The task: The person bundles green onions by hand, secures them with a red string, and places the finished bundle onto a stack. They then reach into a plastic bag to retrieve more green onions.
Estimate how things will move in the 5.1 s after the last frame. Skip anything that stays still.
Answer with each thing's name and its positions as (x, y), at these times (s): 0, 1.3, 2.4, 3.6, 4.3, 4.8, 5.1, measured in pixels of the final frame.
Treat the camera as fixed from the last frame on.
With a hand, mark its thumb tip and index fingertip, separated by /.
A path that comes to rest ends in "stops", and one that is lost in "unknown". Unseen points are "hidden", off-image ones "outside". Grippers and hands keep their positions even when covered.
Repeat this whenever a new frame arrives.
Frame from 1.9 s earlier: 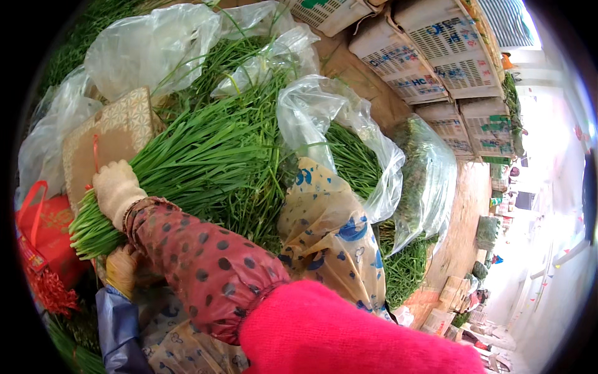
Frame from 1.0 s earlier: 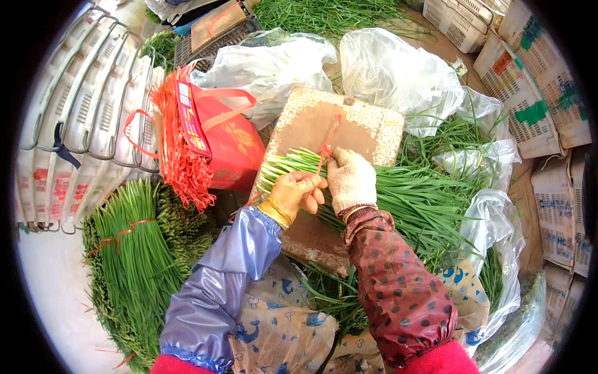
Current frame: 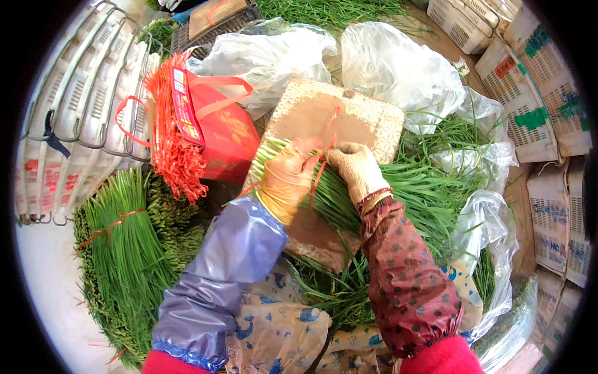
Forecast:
bundle of green onions: (369, 187) (355, 187) (376, 109) (398, 191) (384, 189) (376, 192) (374, 189)
red string: (320, 170) hidden hidden (323, 209) (328, 212) (327, 225) (326, 235)
left hand: (318, 164)/(315, 144) (325, 178)/(328, 163) (296, 199)/(296, 192) (333, 220)/(321, 174) (326, 209)/(317, 172) (301, 200)/(299, 172) (314, 200)/(314, 170)
right hand: (327, 155)/(322, 157) (400, 219)/(405, 170) (314, 167)/(329, 148) (324, 201)/(322, 192) (321, 250)/(321, 243) (291, 227)/(287, 214) (309, 288)/(310, 280)

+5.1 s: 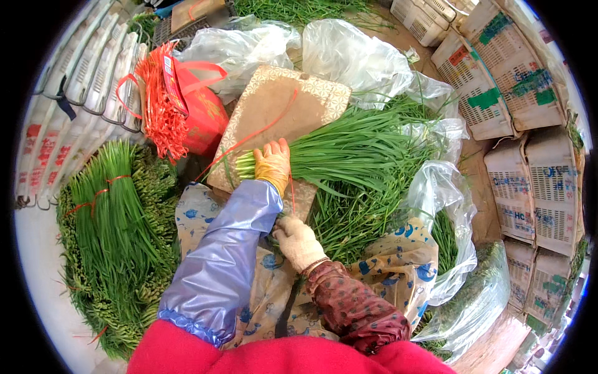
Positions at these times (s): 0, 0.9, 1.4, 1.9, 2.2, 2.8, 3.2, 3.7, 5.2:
bundle of green onions: (332, 152) (337, 150) (335, 148) (333, 150) (334, 154) (308, 156) (324, 173) (250, 176) hidden
red string: (291, 185) (294, 172) (295, 170) (295, 171) (294, 169) (295, 163) (307, 171) (253, 180) hidden
left hand: (281, 164)/(280, 137) (267, 192)/(263, 145) (269, 190)/(264, 144) (268, 190)/(264, 145) (268, 192)/(264, 145) (272, 182)/(266, 147) (274, 171)/(268, 138) (354, 287)/(266, 172) unknown
right hand: (277, 233)/(278, 228) (343, 166)/(348, 160) (337, 166)/(340, 158) (322, 179)/(324, 173) (296, 274)/(293, 269) (339, 165)/(316, 129) (363, 196)/(370, 174) (327, 261)/(366, 233) (363, 239)/(356, 236)

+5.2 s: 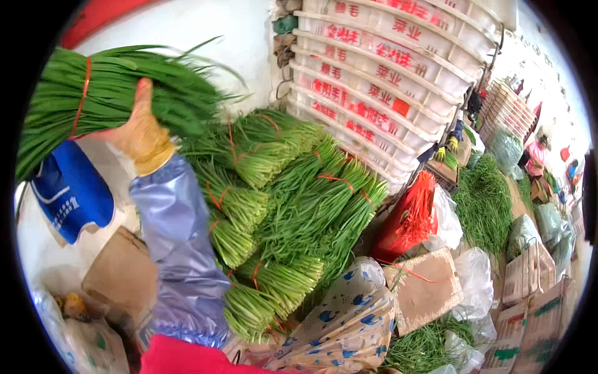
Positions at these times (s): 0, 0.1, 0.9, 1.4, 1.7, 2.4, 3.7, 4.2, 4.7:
bundle of green onions: (112, 93) (102, 94) (191, 132) (225, 139) hidden hidden hidden hidden hidden
red string: (84, 93) (80, 97) (209, 113) (246, 115) hidden hidden hidden hidden hidden
left hand: (156, 77)/(104, 77) (136, 76)/(87, 83) (181, 141)/(184, 99) (272, 144)/(259, 132) (277, 138)/(273, 126) (428, 307)/(442, 303) (393, 340)/(394, 339) (387, 340)/(388, 338) (387, 340)/(388, 338)
right hand: outside/(372, 372) outside/(379, 370) outside outside (377, 371)/(379, 366) outside outside outside outside

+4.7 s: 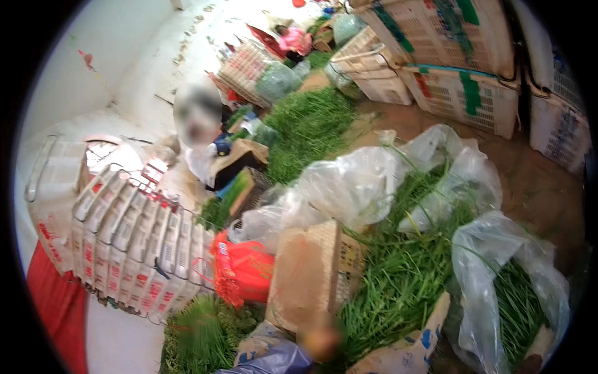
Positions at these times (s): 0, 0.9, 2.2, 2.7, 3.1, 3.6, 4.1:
loose bunch of green onions: hidden (499, 315) (467, 356) (462, 352) (467, 349) hidden hidden
left hand: (336, 345)/(334, 343) (501, 336)/(487, 341) (462, 346)/(466, 355) (460, 340)/(464, 348) unknown
right hand: (543, 326)/(547, 325) (515, 342)/(518, 329) outside/(486, 367) (452, 373)/(452, 365) outside/(471, 372) (489, 329)/(498, 325) (558, 291)/(560, 285)

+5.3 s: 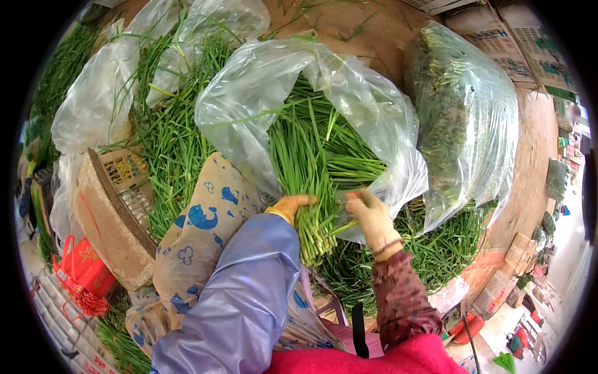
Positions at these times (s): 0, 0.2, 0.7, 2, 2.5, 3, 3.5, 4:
loose bunch of green onions: (306, 187) (316, 181) (328, 207) (291, 195) (279, 223) (159, 268) (116, 335) (77, 356)
left hand: (311, 191)/(316, 186) (320, 196)/(322, 188) (332, 230)/(330, 224) (294, 203)/(301, 198) (291, 260)/(319, 227) (166, 322)/(199, 213) (149, 367)/(139, 329) outside/(99, 338)
right hand: (346, 211)/(342, 199) (316, 196)/(315, 190) (322, 214)/(315, 217) (331, 179)/(329, 185) (357, 119)/(357, 113) (348, 154)/(321, 139) (155, 352)/(133, 329) unknown

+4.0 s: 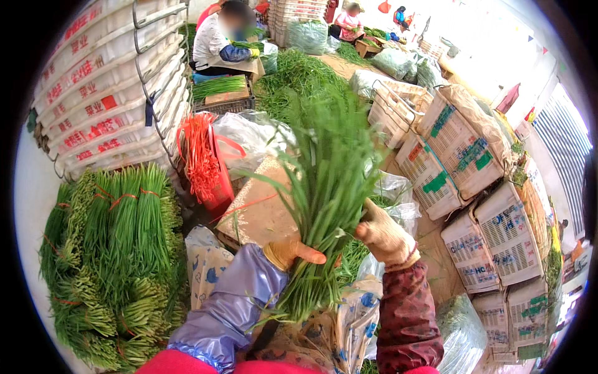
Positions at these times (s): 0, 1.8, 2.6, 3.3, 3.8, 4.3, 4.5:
loose bunch of green onions: (322, 206) (287, 185) (266, 285) (241, 304) (252, 317) (227, 320) (227, 322)
left hand: (325, 262)/(343, 240) (231, 253)/(263, 245) (267, 278)/(293, 284) (216, 348)/(231, 344) (212, 358)/(224, 355) (196, 364)/(205, 363) (198, 367)/(202, 364)
right hand: (362, 225)/(338, 201) (277, 186)/(279, 168) (264, 337)/(246, 326) (319, 261)/(295, 261) (335, 263)/(328, 259) (275, 300)/(278, 280) (283, 288)/(287, 286)

